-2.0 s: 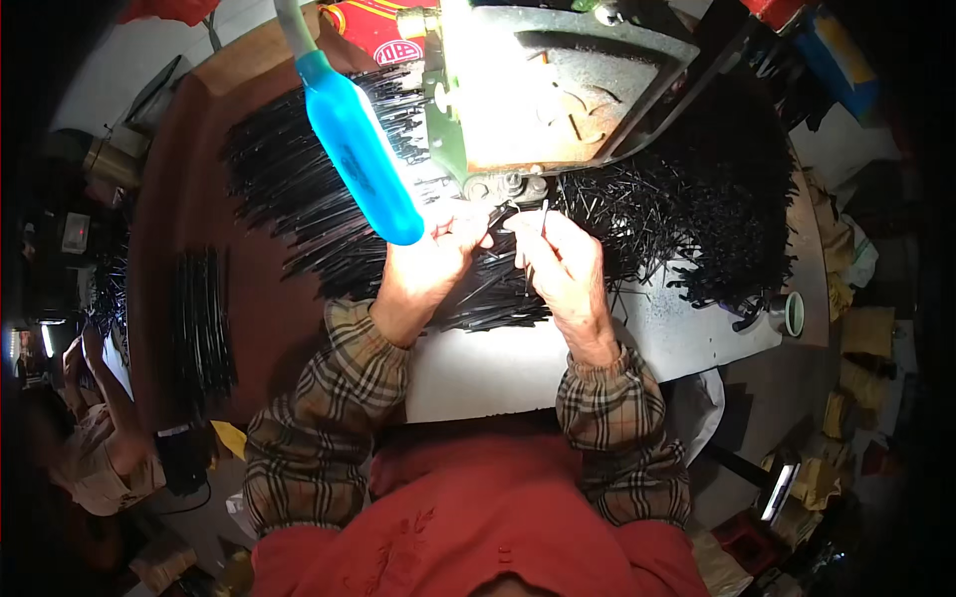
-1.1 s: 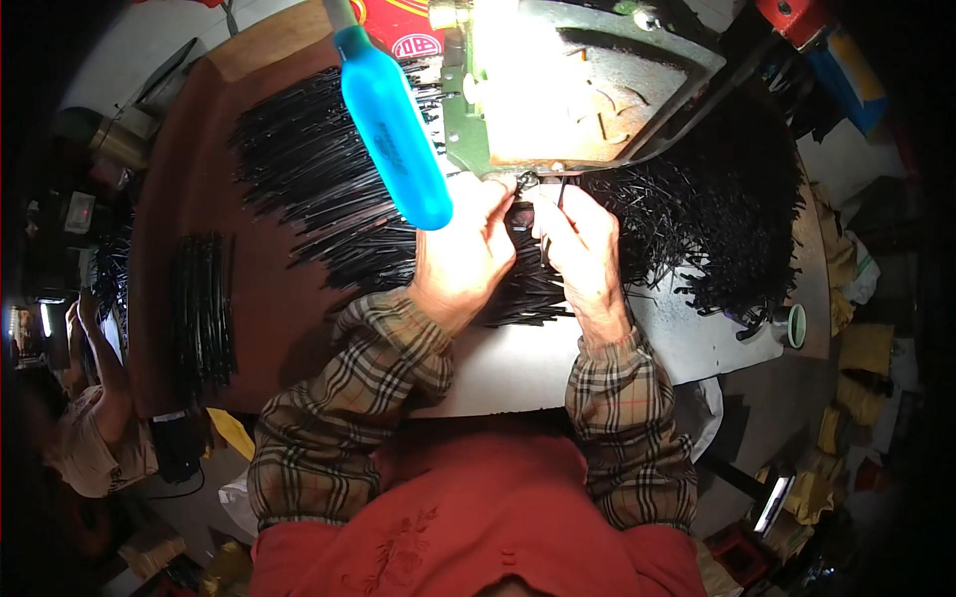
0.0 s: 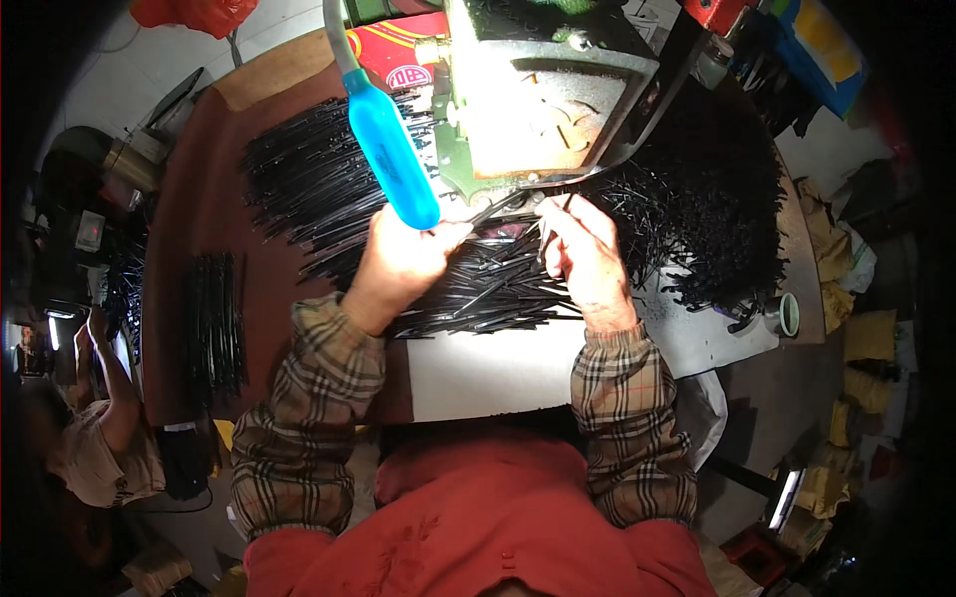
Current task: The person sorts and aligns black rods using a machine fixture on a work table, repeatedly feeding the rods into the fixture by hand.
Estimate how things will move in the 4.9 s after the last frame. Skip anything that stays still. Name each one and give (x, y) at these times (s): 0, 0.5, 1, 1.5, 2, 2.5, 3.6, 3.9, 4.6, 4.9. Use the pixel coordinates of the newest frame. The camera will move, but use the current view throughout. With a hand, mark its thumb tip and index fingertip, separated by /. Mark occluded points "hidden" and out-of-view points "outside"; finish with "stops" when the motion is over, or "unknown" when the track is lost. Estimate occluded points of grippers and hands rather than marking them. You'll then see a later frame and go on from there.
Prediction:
long black channel rod: (490, 212) (504, 213) (508, 209) (505, 186) (507, 185) (505, 181) (479, 335) (484, 340) (464, 320) (463, 307)
short black channel rod: (553, 227) (553, 211) (559, 210) (563, 191) (566, 192) (567, 191) (487, 351) (494, 354) (472, 321) (469, 313)
thin black wire rod: hidden hidden hidden hidden hidden hidden hidden (683, 315) (528, 330) (506, 320)
left hand: (467, 231)/(468, 211) (480, 220)/(478, 228) (486, 215)/(481, 225) (479, 195)/(480, 204) (490, 181)/(477, 205) (486, 183)/(479, 192) (485, 302)/(489, 272) (501, 302)/(505, 274) (499, 258)/(496, 242) (499, 252)/(497, 247)
right hand: (549, 208)/(542, 217) (553, 205)/(549, 206) (556, 202)/(555, 203) (562, 183)/(559, 184) (567, 189)/(560, 185) (561, 188)/(557, 184) (706, 314)/(707, 304) (702, 321)/(699, 313) (523, 237)/(516, 237) (509, 237)/(502, 236)

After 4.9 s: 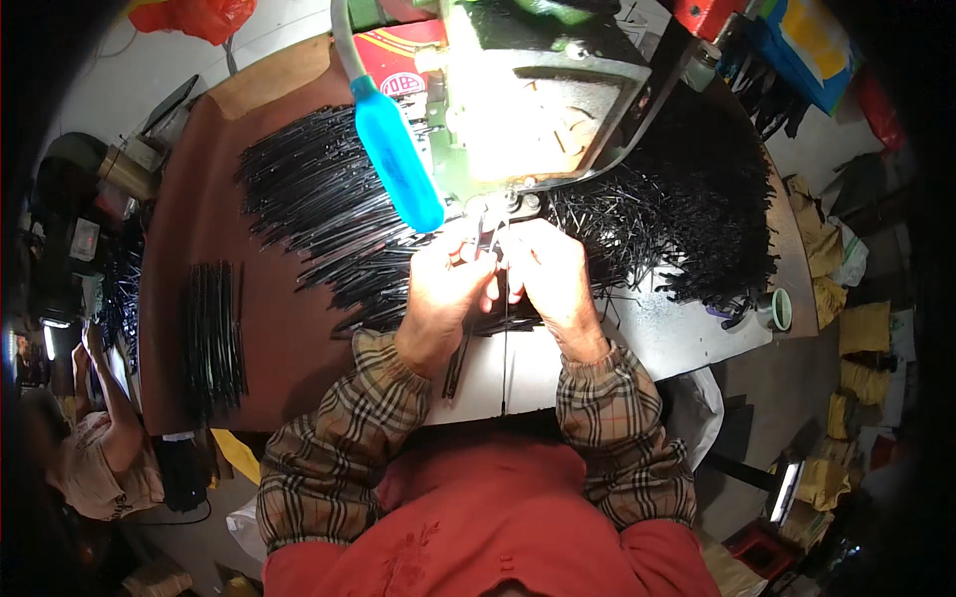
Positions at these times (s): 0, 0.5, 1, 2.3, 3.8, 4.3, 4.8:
long black channel rod: (465, 313) (472, 314) (480, 288) (468, 266) (461, 261) hidden hidden
short black channel rod: (471, 319) (478, 318) (485, 297) (481, 269) (469, 263) hidden hidden
thin black wire rod: (506, 325) (507, 327) (516, 312) (506, 280) hidden hidden hidden
left hand: (499, 258)/(496, 253) (503, 260)/(502, 256) (512, 237)/(514, 221) (475, 303)/(480, 290) (458, 293)/(476, 280) (392, 363)/(385, 352) (468, 306)/(458, 301)
right hand: (508, 244)/(501, 244) (506, 247)/(502, 253) (518, 226)/(507, 230) (520, 211)/(510, 225) (508, 247)/(496, 241) (528, 320)/(532, 309) (536, 318)/(542, 304)

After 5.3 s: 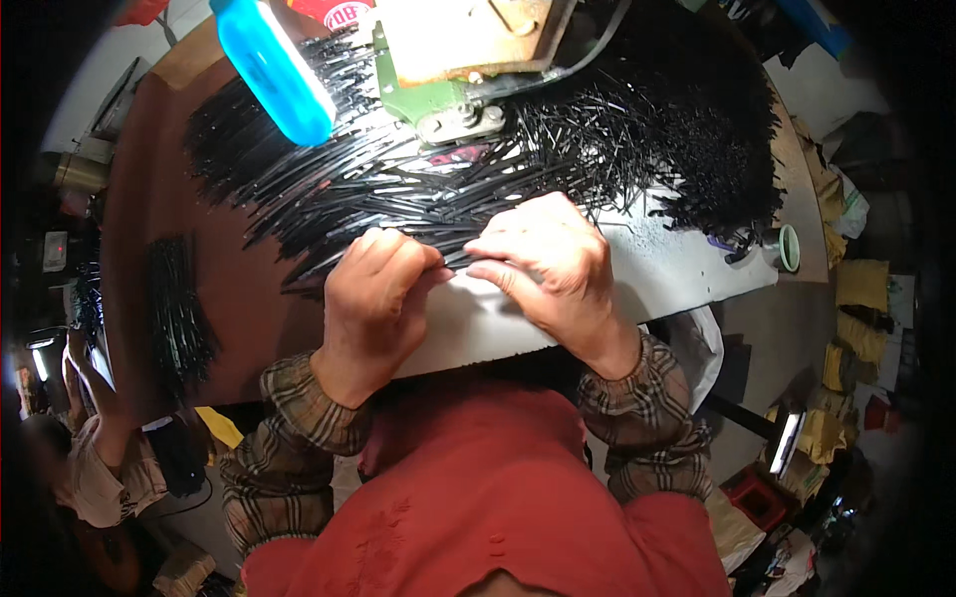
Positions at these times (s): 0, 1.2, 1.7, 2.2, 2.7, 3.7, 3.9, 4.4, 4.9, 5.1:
short black channel rod: (460, 263) (539, 302) (497, 297) (481, 303) (496, 298) (475, 276) (471, 277) (423, 308) (412, 313) (413, 302)
short black channel rod: hidden (546, 300) (503, 295) (489, 301) (502, 322) hidden hidden hidden hidden hidden
left hand: (436, 271)/(433, 263) (497, 325)/(490, 322) (427, 323)/(414, 304) (444, 318)/(439, 299) (450, 325)/(447, 301) (477, 283)/(483, 270) (471, 275)/(482, 271) (408, 291)/(426, 281) (414, 313)/(428, 303) (412, 307)/(428, 299)
right hand: (483, 266)/(483, 249) (534, 299)/(526, 295) (493, 357)/(490, 294) (501, 310)/(510, 298) (522, 318)/(518, 286) (489, 295)/(501, 294) (492, 295)/(503, 292) (491, 357)/(490, 341) (481, 361)/(459, 344) (483, 362)/(471, 351)

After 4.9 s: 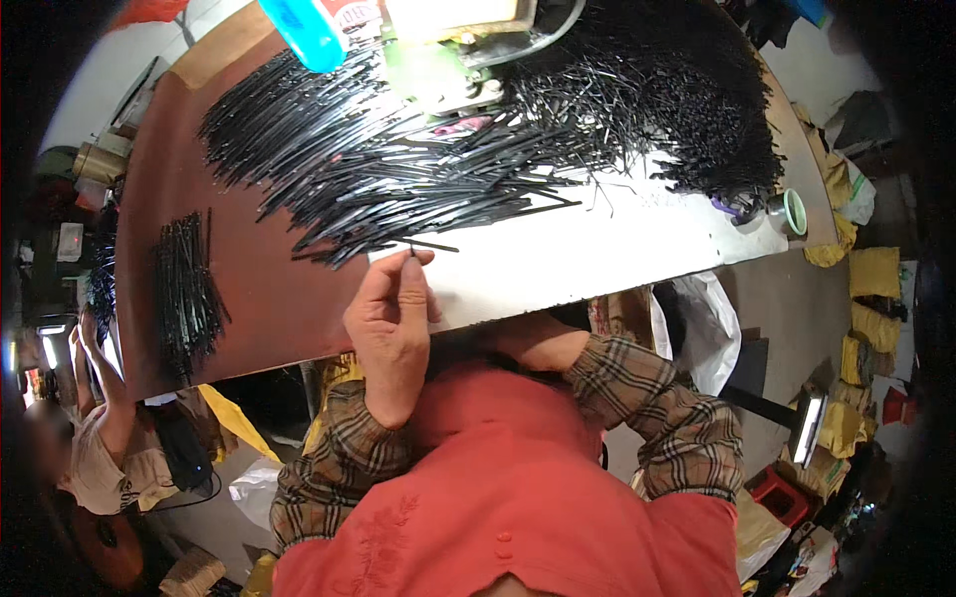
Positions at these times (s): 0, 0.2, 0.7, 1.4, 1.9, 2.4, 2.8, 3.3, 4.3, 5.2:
short black channel rod: (414, 269) (415, 260) (412, 276) (487, 239) (462, 150) (447, 136) (450, 140) (450, 144) (451, 97) (448, 95)
short black channel rod: hidden hidden (530, 312) (489, 249) stops
short hooked wire link: hidden hidden hidden (620, 188) (494, 156) (479, 131) (479, 125) (479, 131) (469, 91) hidden
left hand: (415, 267)/(430, 261) (414, 263)/(430, 258) (419, 267)/(422, 257) (486, 255)/(481, 239) (478, 159)/(481, 153) (456, 154)/(451, 147) (455, 157)/(450, 143) (455, 155)/(451, 145) (434, 121)/(444, 93) (435, 101)/(452, 106)
right hand: (491, 342)/(469, 326) (493, 343)/(482, 334) (528, 323)/(525, 305) (624, 198)/(631, 196) (511, 167)/(498, 153) (513, 151)/(504, 140) (510, 139)/(500, 133) (511, 151)/(502, 140) (490, 103)/(479, 100) (498, 129)/(501, 107)

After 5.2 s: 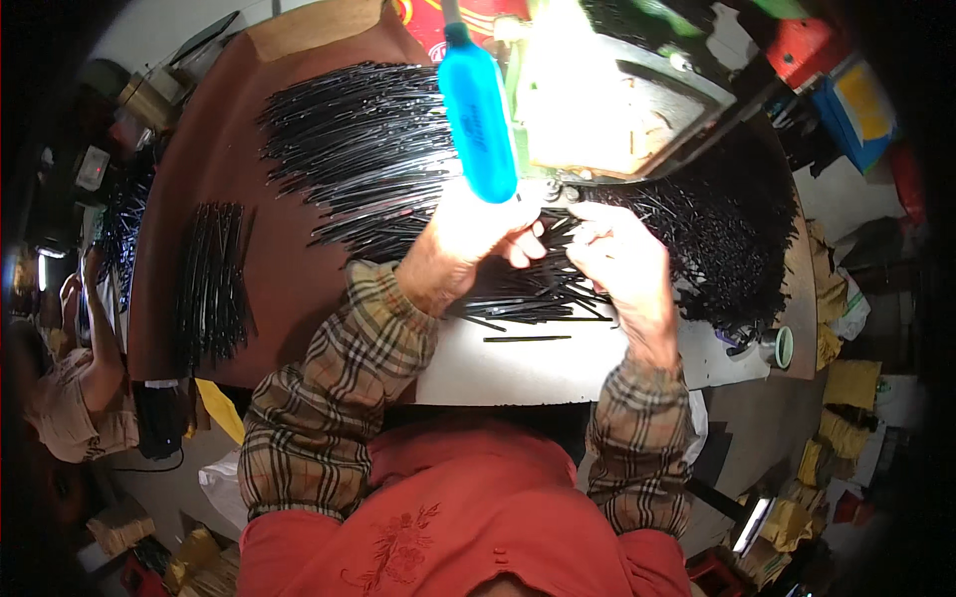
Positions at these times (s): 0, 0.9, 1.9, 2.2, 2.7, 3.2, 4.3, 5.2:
short black channel rod: (550, 206) (573, 280) (577, 247) (572, 250) (570, 248) (572, 227) (583, 235) (591, 215)
long black channel rod: hidden (437, 182) (532, 209) (529, 219) (528, 219) (534, 200) (531, 208) (541, 208)
left hand: (539, 211)/(547, 215) (437, 188)/(433, 173) (518, 214)/(526, 206) (523, 213)/(527, 211) (524, 216)/(529, 216) (524, 211)/(536, 195) (516, 221)/(527, 198) (534, 197)/(527, 204)
right hand: (579, 250)/(584, 225) (572, 270)/(567, 262) (554, 230)/(548, 231) (556, 232)/(550, 231) (558, 231)/(550, 229) (562, 209)/(551, 206) (583, 216)/(571, 222) (591, 207)/(573, 213)

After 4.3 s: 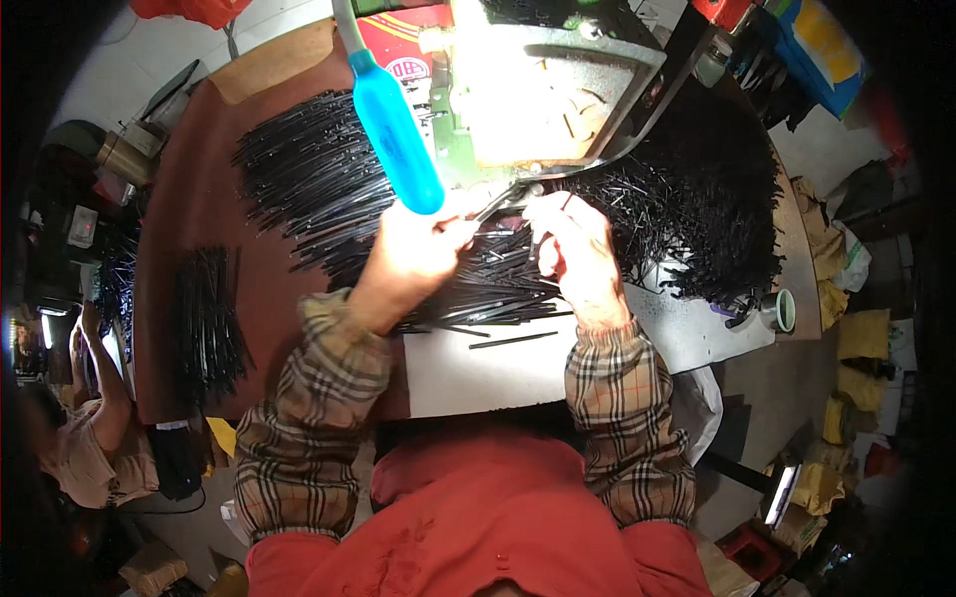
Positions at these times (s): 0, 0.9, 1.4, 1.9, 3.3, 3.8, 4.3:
short black channel rod: (548, 227) (555, 206) (563, 188) (570, 189) (487, 353) (491, 342) (469, 363)
long black channel rod: (490, 209) (498, 208) (498, 185) (503, 181) (482, 316) (481, 319) (461, 333)
left hand: (477, 225)/(486, 200) (487, 198)/(485, 206) (479, 195)/(481, 185) (482, 180)/(483, 190) (490, 292)/(500, 271) (505, 294)/(506, 255) (488, 286)/(486, 246)
right hand: (545, 208)/(534, 216) (553, 198)/(538, 207) (557, 186)/(546, 185) (549, 191)/(543, 182) (626, 300)/(636, 276) (702, 298)/(707, 286) (554, 330)/(549, 301)

